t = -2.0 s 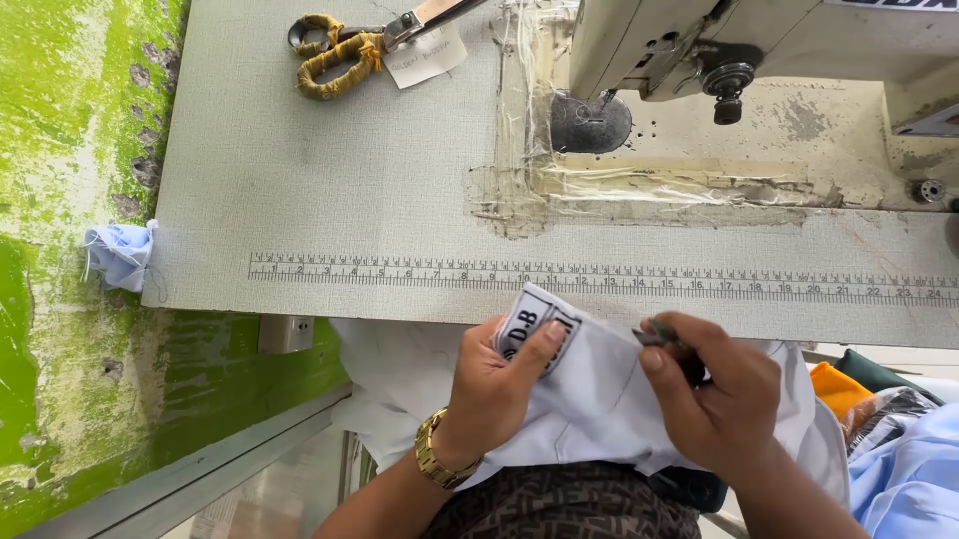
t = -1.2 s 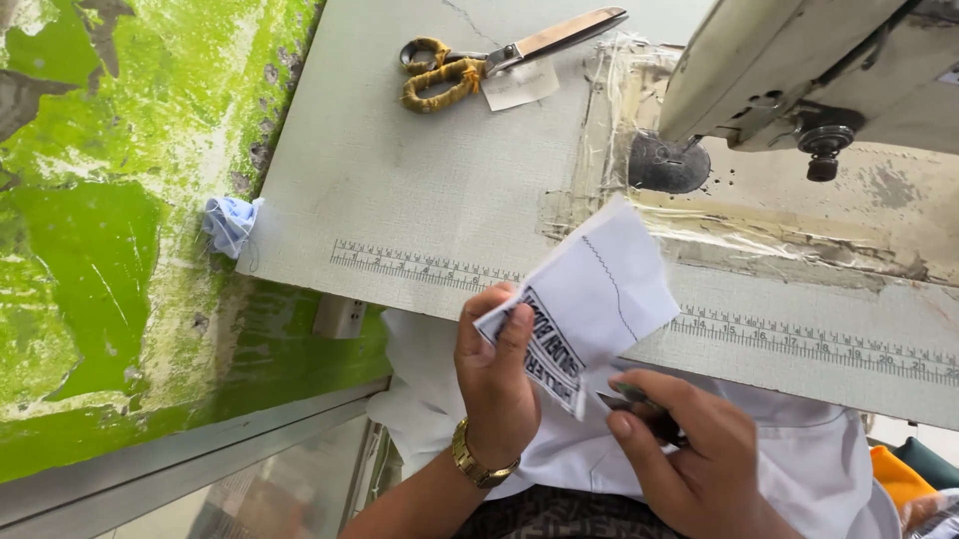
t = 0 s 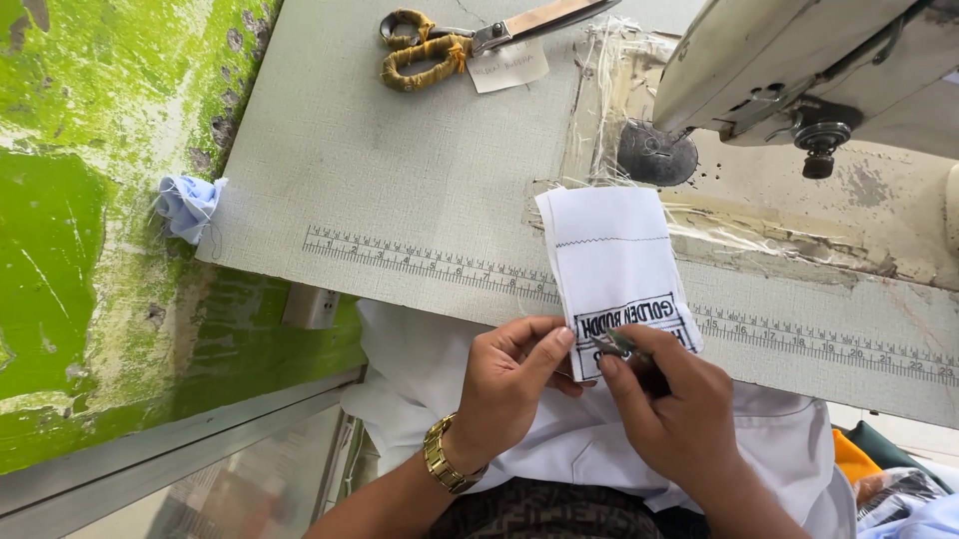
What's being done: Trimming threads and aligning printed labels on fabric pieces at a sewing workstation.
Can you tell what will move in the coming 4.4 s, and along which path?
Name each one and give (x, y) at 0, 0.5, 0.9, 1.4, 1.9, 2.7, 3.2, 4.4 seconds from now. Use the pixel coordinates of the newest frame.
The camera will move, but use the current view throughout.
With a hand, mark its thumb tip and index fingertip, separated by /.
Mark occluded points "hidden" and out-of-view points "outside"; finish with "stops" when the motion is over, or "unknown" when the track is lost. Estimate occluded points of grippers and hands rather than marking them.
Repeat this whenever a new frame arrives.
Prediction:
small dark thread snips: (629, 356) (630, 363) (631, 360) (655, 370) (651, 374) (646, 377) (660, 381) (653, 384)
left hand: (567, 335)/(581, 329) (580, 341)/(587, 336) (583, 344)/(586, 340) (599, 351)/(606, 361) (598, 347)/(603, 355) (605, 353)/(612, 367) (611, 355)/(615, 371) (619, 368)/(613, 385)
right hand: (609, 363)/(618, 337) (609, 370)/(615, 348) (611, 367)/(622, 342) (634, 374)/(645, 352) (633, 376)/(643, 356) (634, 372)/(641, 360) (643, 382)/(653, 364) (640, 380)/(642, 365)

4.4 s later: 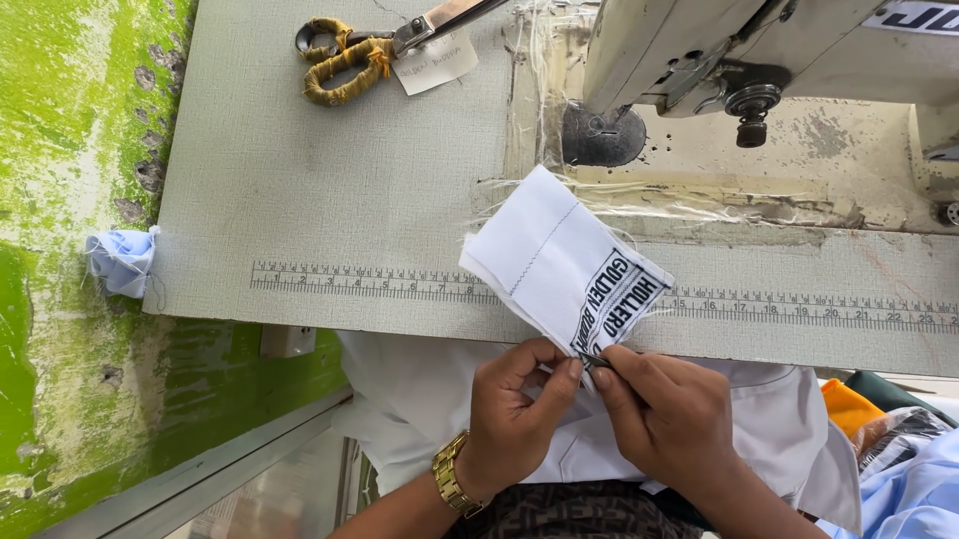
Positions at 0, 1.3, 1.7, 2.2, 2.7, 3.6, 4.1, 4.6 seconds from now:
left hand: (576, 365)/(573, 382) (576, 362)/(582, 360) (576, 362)/(578, 365) (576, 364)/(575, 374) (575, 366)/(579, 366) stops

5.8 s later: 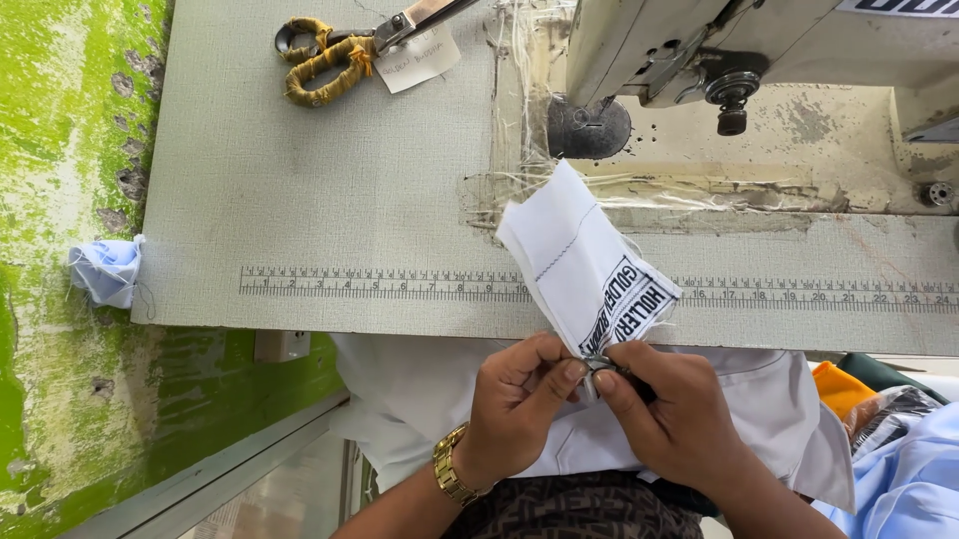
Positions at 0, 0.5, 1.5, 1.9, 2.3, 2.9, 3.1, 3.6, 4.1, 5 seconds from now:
white fabric piece with black lettering: (586, 266) (578, 268) (560, 264) (560, 275) (558, 271) (561, 258) (558, 256) (558, 257) (569, 262) (567, 262)
small dark thread snips: (619, 373) (622, 369) (613, 363) (629, 359) (613, 333) (574, 328) (568, 327) stops
left hand: (578, 366)/(579, 382) (574, 362)/(577, 376) (562, 348)/(556, 369) (557, 350)/(553, 373) (532, 342)/(535, 355) (525, 330)/(526, 350) stops
right hand: (606, 379)/(614, 386) (604, 374)/(612, 371) (601, 364)/(608, 355) (609, 370)/(615, 351) (598, 354)/(591, 308) (562, 336)/(560, 317) stops

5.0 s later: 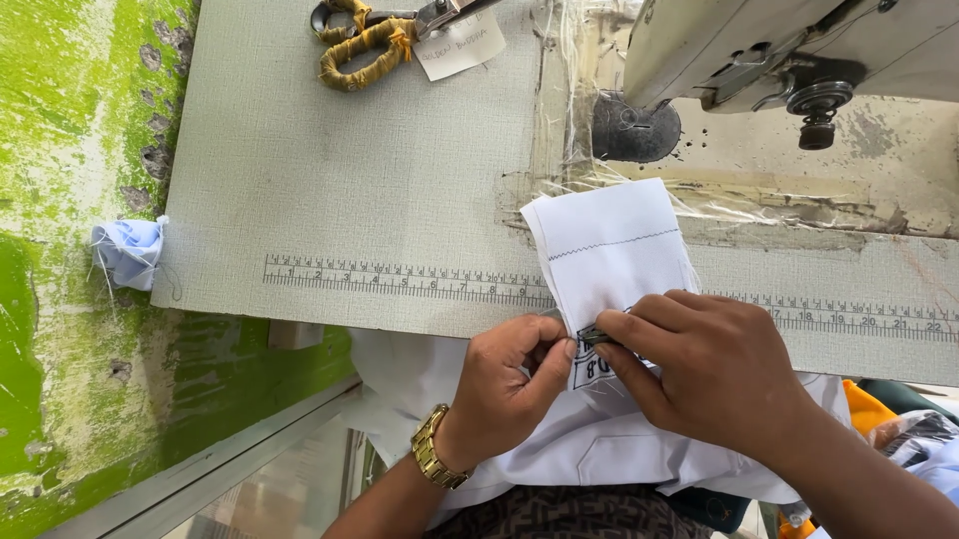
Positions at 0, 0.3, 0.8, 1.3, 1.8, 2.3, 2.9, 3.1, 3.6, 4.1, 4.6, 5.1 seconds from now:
white fabric piece with black lettering: (613, 274) (613, 275) (610, 273) (613, 275) (613, 273) (616, 273) (616, 271) (616, 271) (607, 271) (610, 272) (605, 271) (278, 300)
small dark thread snips: (602, 338) (607, 341) (605, 338) (608, 336) (612, 339) (612, 335) (609, 333) (613, 332) (604, 334) (605, 332) (602, 331) (756, 302)
left hand: (569, 342)/(562, 360) (570, 339)/(567, 358) (569, 341)/(564, 362) (568, 337)/(564, 361) (571, 335)/(570, 362) (569, 335)/(566, 360) (569, 332)/(567, 358) (569, 335)/(567, 361) (570, 339)/(562, 358) (572, 336)/(566, 357) (570, 340)/(565, 356) (328, 381)/(335, 369)
right hand: (601, 344)/(602, 327) (606, 345)/(610, 335) (602, 346)/(601, 327) (603, 344)/(607, 329) (606, 344)/(613, 332) (608, 340)/(613, 332) (604, 338)/(607, 328) (605, 336)/(611, 324) (598, 341)/(599, 324) (600, 338)/(602, 321) (599, 336)/(604, 322) (734, 319)/(735, 262)

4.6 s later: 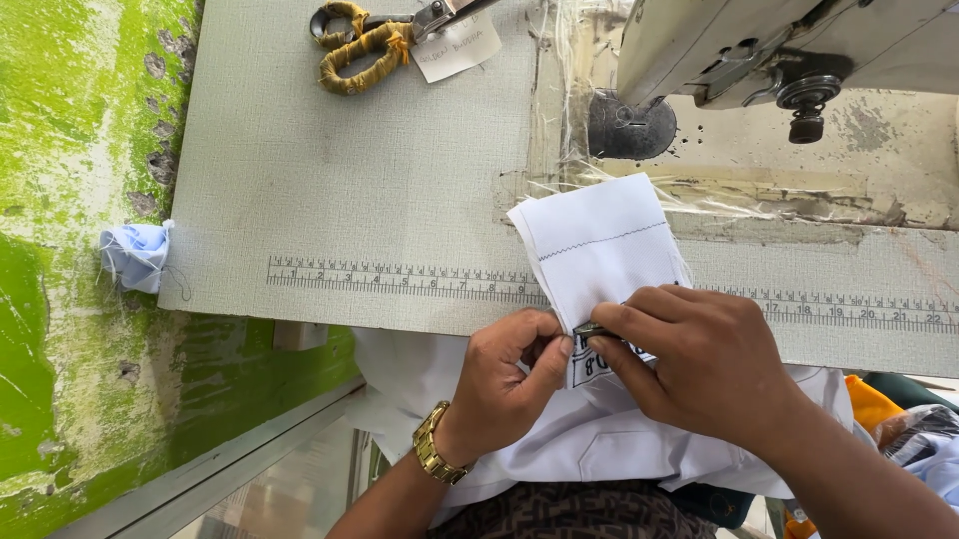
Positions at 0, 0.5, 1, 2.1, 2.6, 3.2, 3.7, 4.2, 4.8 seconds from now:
white fabric piece with black lettering: (601, 271) (272, 305) (540, 242) (519, 223) (519, 223) (519, 223) (519, 223) (519, 223) (547, 241)
small dark thread snips: (598, 331) (752, 300) (802, 340) (633, 262) (628, 267) (628, 262) (632, 259) (727, 234) (654, 283)
left hand: (566, 341)/(562, 357) (319, 385)/(327, 373) (542, 280)/(556, 249) (592, 311)/(578, 217) (594, 310)/(576, 218) (593, 311)/(580, 218) (594, 312)/(581, 218) (597, 320)/(582, 224) (566, 357)/(550, 360)
right hand: (595, 336)/(600, 322) (732, 317)/(731, 260) (830, 347)/(775, 276) (593, 281)/(598, 276) (586, 286)/(592, 284) (590, 279)/(596, 274) (593, 274)/(597, 268) (671, 237)/(665, 210) (618, 279)/(618, 258)

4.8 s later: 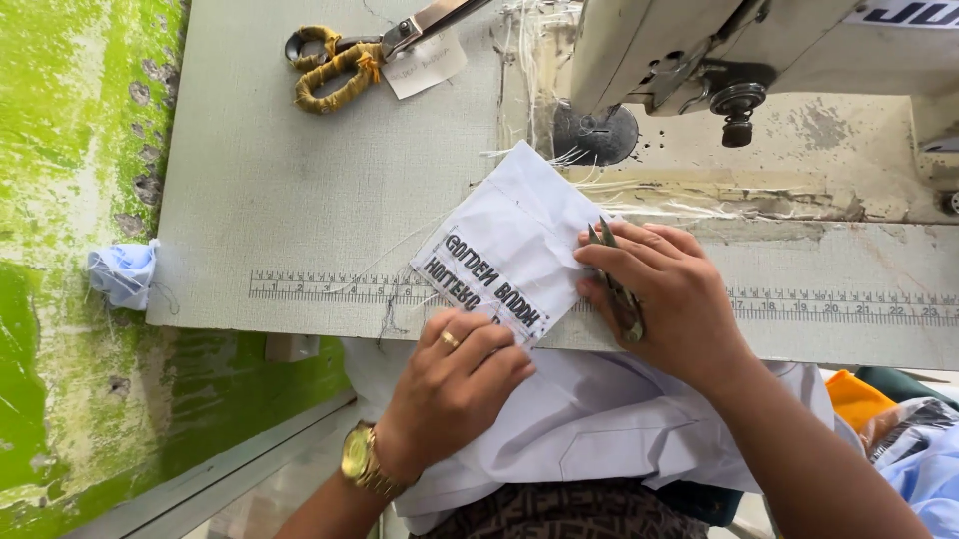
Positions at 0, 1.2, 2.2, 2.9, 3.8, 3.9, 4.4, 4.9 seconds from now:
white fabric piece with black lettering: (517, 247) (537, 260) (539, 258) (546, 259) (549, 263) (548, 264) (587, 371) (560, 327)
small dark thread snips: (617, 284) hidden (587, 315) (571, 333) (616, 326) (653, 311) (785, 288) (620, 283)
left hand: (533, 358)/(518, 362) (526, 340)/(518, 350) (519, 355)/(522, 329) (524, 347)/(516, 352) (538, 379)/(518, 350) (524, 370)/(517, 343) (509, 305)/(512, 293) (530, 303)/(539, 268)
right hand: (584, 281)/(583, 261) (649, 327)/(627, 316) (589, 336)/(584, 298) (570, 345)/(568, 325) (608, 345)/(607, 314) (641, 333)/(644, 296) (753, 301)/(781, 255) (600, 296)/(624, 264)

